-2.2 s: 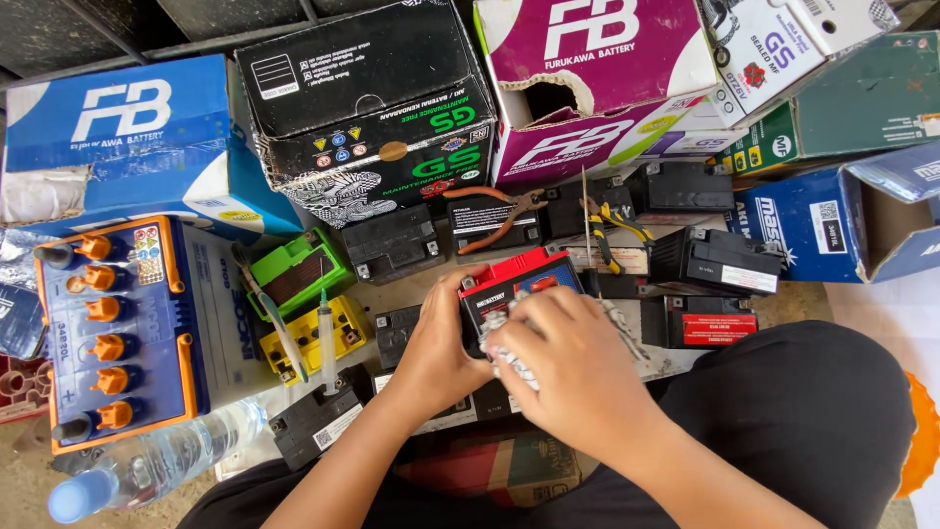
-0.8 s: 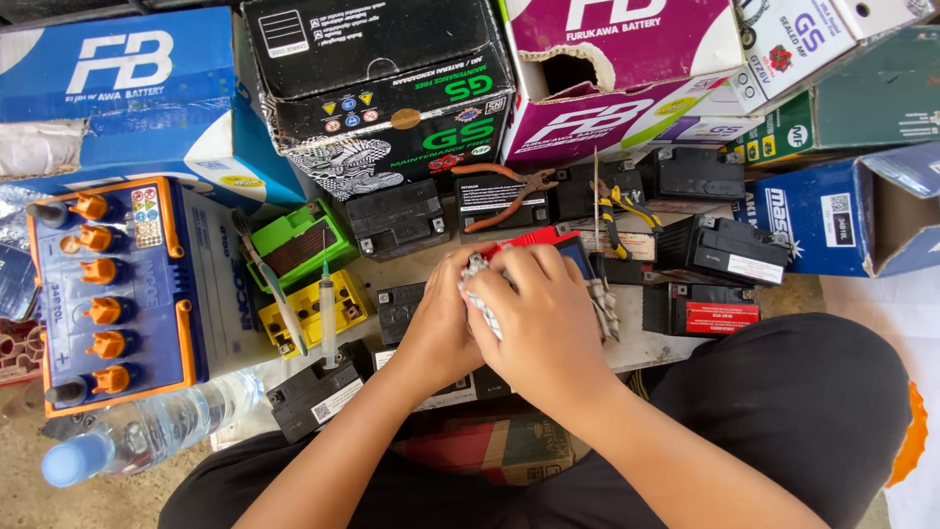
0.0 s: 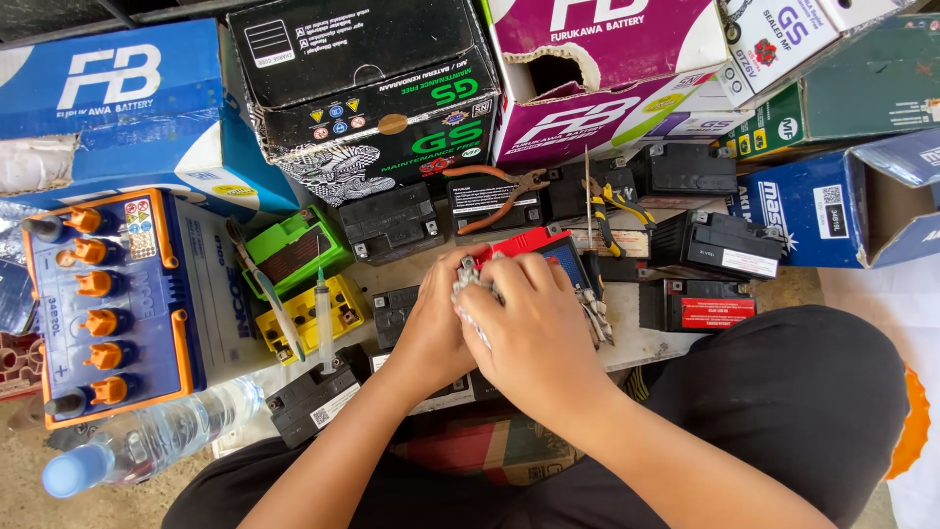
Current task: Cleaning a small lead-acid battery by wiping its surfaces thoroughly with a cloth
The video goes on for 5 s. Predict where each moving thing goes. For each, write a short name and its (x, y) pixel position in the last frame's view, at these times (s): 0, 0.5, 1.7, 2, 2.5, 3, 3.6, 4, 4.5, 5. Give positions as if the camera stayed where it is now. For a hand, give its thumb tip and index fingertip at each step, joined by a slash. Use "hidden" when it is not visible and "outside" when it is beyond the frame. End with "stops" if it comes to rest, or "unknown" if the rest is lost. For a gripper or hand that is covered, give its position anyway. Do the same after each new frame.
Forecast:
white checkered cloth: (473, 294) (557, 251) (538, 249) (484, 281) (505, 267) (555, 254) (522, 287) (479, 303) (534, 281) (539, 259)
left hand: (498, 331)/(481, 250) (518, 339)/(478, 252) (518, 341)/(477, 254) (514, 335)/(479, 255) (513, 336)/(479, 255) (519, 340)/(477, 251) (511, 339)/(478, 254) (502, 330)/(477, 253) (513, 339)/(477, 257) (522, 341)/(478, 256)
right hand: (468, 313)/(466, 298) (544, 245)/(550, 240) (526, 244)/(530, 231) (476, 279)/(475, 271) (494, 267)/(496, 253) (546, 245)/(543, 236) (510, 289)/(508, 275) (463, 325)/(459, 313) (517, 294)/(513, 277) (531, 255)/(526, 241)

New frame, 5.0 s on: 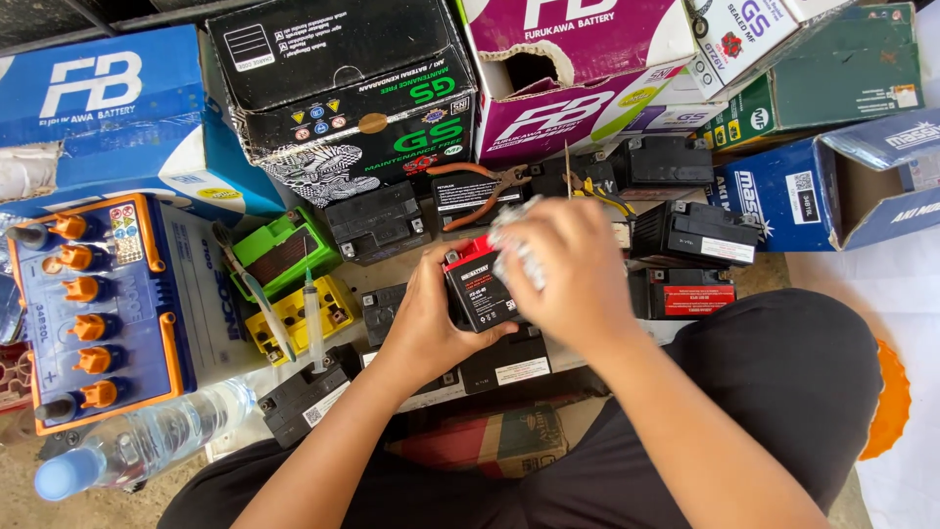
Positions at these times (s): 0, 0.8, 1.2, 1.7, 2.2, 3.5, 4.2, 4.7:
small black battery with red top: (498, 278) (503, 275) (501, 277) (507, 279) (511, 283) (530, 277) (488, 283) (485, 286)
white checkered cloth: (519, 250) (544, 243) (548, 266) (565, 303) (568, 280) (586, 283) (529, 284) (520, 283)
left hand: (508, 332)/(462, 251) (510, 334)/(463, 249) (509, 333)/(462, 236) (512, 334)/(470, 242) (533, 346)/(482, 224) (562, 331)/(503, 224) (519, 339)/(458, 240) (522, 339)/(464, 239)
right hand: (511, 247)/(506, 233) (530, 232)/(532, 230) (534, 263)/(543, 261) (547, 297)/(557, 292) (552, 275)/(558, 266) (567, 283)/(564, 274) (508, 286)/(513, 268) (500, 279)/(508, 265)

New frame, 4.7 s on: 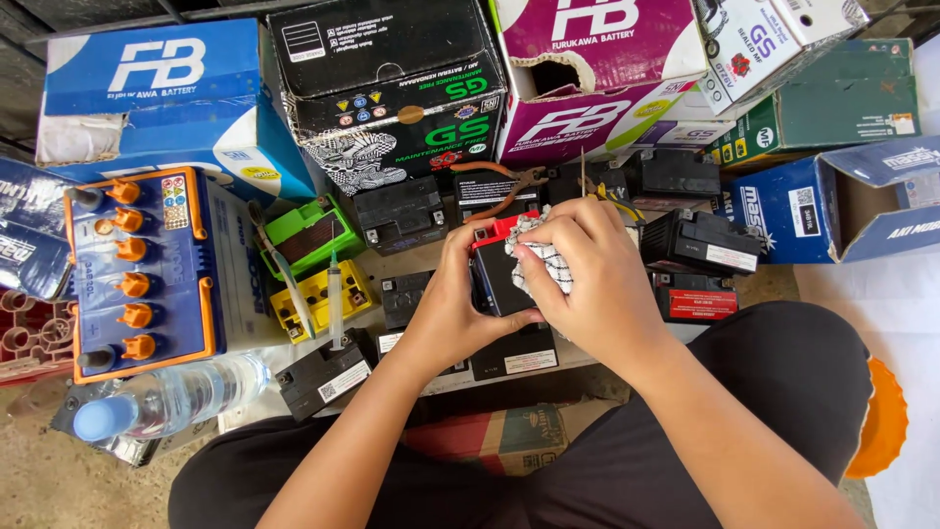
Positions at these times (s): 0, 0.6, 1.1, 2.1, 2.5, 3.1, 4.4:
white checkered cloth: (542, 262) (500, 252) (495, 250) (504, 306) (486, 253) (490, 239) (487, 264)
left hand: (538, 320)/(489, 223) (525, 315)/(489, 220) (523, 309)/(490, 218) (496, 307)/(494, 221) (519, 313)/(490, 221) (526, 314)/(483, 217) (515, 308)/(491, 223)
right hand: (523, 258)/(532, 244) (492, 258)/(499, 237) (485, 249)/(499, 233) (493, 315)/(495, 298) (478, 246)/(487, 228) (482, 228)/(489, 217) (478, 259)/(490, 242)

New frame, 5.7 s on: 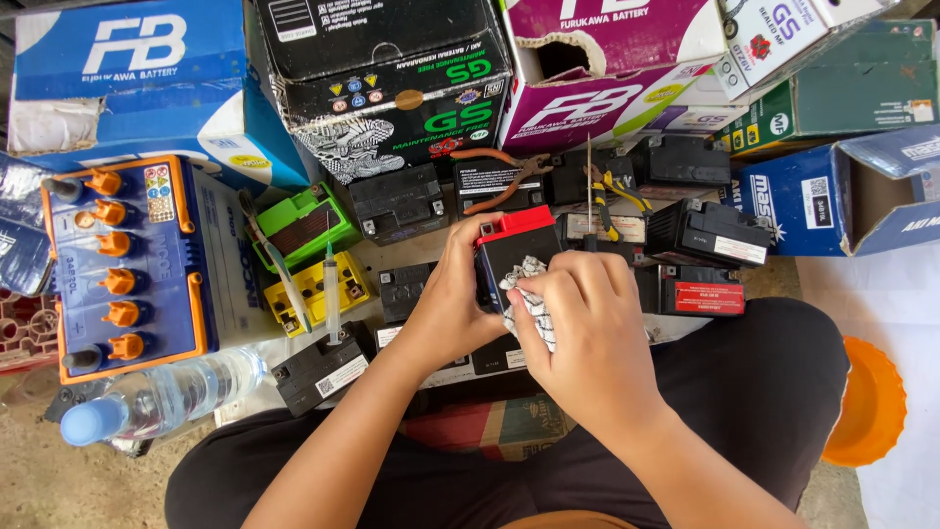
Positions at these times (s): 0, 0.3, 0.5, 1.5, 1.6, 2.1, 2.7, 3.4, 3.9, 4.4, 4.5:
small black battery with red top: (519, 259) (501, 265) (500, 268) (512, 258) (515, 258) (503, 267) (513, 262) (520, 258) stops
white checkered cloth: (529, 303) (504, 236) (504, 253) (514, 288) (517, 303) (510, 239) (540, 257) (538, 290) (507, 306) (490, 276) (497, 308)
right hand: (514, 295)/(526, 293) (491, 217)/(502, 212) (494, 235)/(507, 232) (500, 278)/(510, 273) (505, 294)/(511, 289) (494, 220)/(507, 219) (522, 239)/(539, 239) (528, 292)/(532, 274) (498, 313)/(499, 297) (481, 282)/(486, 261) (489, 314)/(493, 299)

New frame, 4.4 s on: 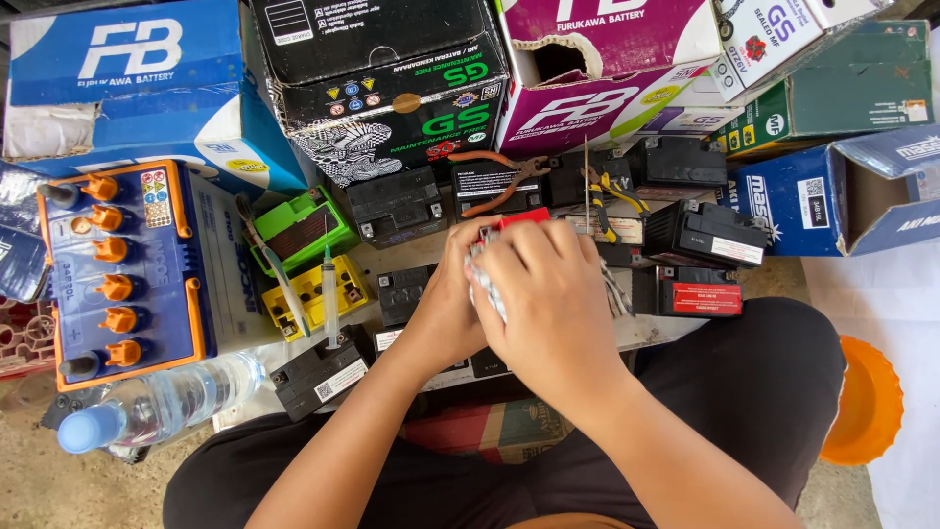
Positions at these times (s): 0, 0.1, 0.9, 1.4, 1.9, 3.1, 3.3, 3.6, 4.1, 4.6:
white checkered cloth: (486, 276) (493, 308) (461, 269) (462, 269) (461, 270) (554, 259) (540, 292) (551, 262) (575, 253) (585, 259)
left hand: (510, 307)/(495, 220) (510, 312)/(495, 218) (514, 308)/(495, 214) (521, 313)/(495, 215) (524, 315)/(495, 219) (541, 312)/(493, 213) (526, 313)/(492, 217) (535, 315)/(496, 215) stops
right hand: (477, 282)/(482, 261) (485, 314)/(489, 299) (449, 248)/(459, 241) (448, 246)/(463, 247) (448, 247)/(463, 248) (536, 254)/(530, 242) (528, 297)/(522, 288) (537, 267)/(534, 256) (556, 245)/(558, 241) (564, 249)/(562, 244)

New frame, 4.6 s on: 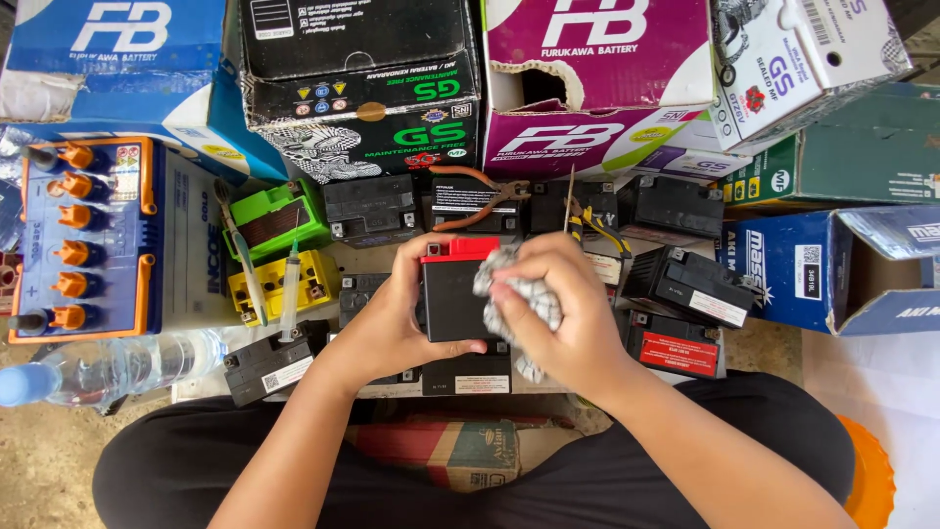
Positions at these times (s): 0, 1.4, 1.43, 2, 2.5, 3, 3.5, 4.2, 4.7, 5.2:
small black battery with red top: (461, 288) (465, 293) (465, 294) (482, 291) (508, 289) (476, 300) (462, 303) (469, 297) stops
white checkered cloth: (520, 298) (521, 315) (523, 315) (560, 274) (566, 272) (520, 284) (487, 287) (434, 297) (417, 308) (489, 321)
left hand: (476, 346)/(450, 240) (488, 347)/(454, 236) (490, 349)/(452, 235) (506, 340)/(506, 208) (534, 353)/(499, 224) (483, 365)/(430, 246) (456, 373)/(417, 239) (446, 360)/(435, 260) stops
right hand: (500, 285)/(500, 279) (512, 280)/(513, 275) (513, 279)/(512, 274) (540, 256)/(542, 245) (547, 255)/(553, 244) (502, 299)/(500, 268) (477, 289)/(474, 266) (428, 301)/(426, 277) (414, 308)/(410, 293) (483, 326)/(480, 309)

